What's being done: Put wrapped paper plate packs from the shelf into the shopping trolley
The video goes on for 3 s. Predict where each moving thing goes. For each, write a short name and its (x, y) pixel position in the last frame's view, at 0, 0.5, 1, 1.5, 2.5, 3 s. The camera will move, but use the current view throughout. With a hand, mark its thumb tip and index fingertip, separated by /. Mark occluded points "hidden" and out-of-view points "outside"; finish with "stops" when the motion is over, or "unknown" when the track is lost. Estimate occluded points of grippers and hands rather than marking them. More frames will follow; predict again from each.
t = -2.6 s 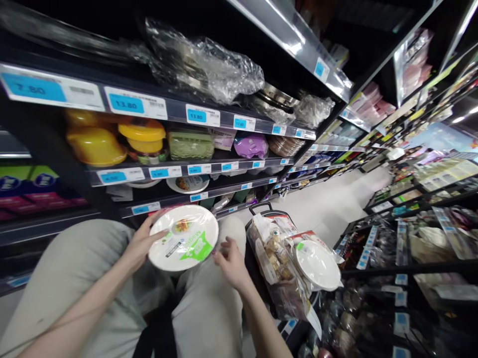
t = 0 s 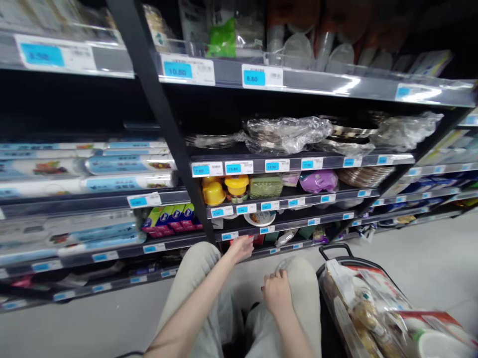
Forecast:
wrapped white paper plate pack with food picture label: (260, 217) (266, 217) (269, 219) (268, 222) (266, 217) (263, 216)
left hand: (251, 236)/(250, 237) (259, 217)/(256, 218) (256, 211)/(257, 214) (253, 219)/(255, 221) (254, 226)/(248, 222) (238, 280)/(241, 267)
right hand: (264, 283)/(265, 283) (269, 279)/(267, 278) (269, 270)/(267, 271) (268, 274)/(266, 276) (268, 273)/(267, 273) (280, 263)/(280, 261)

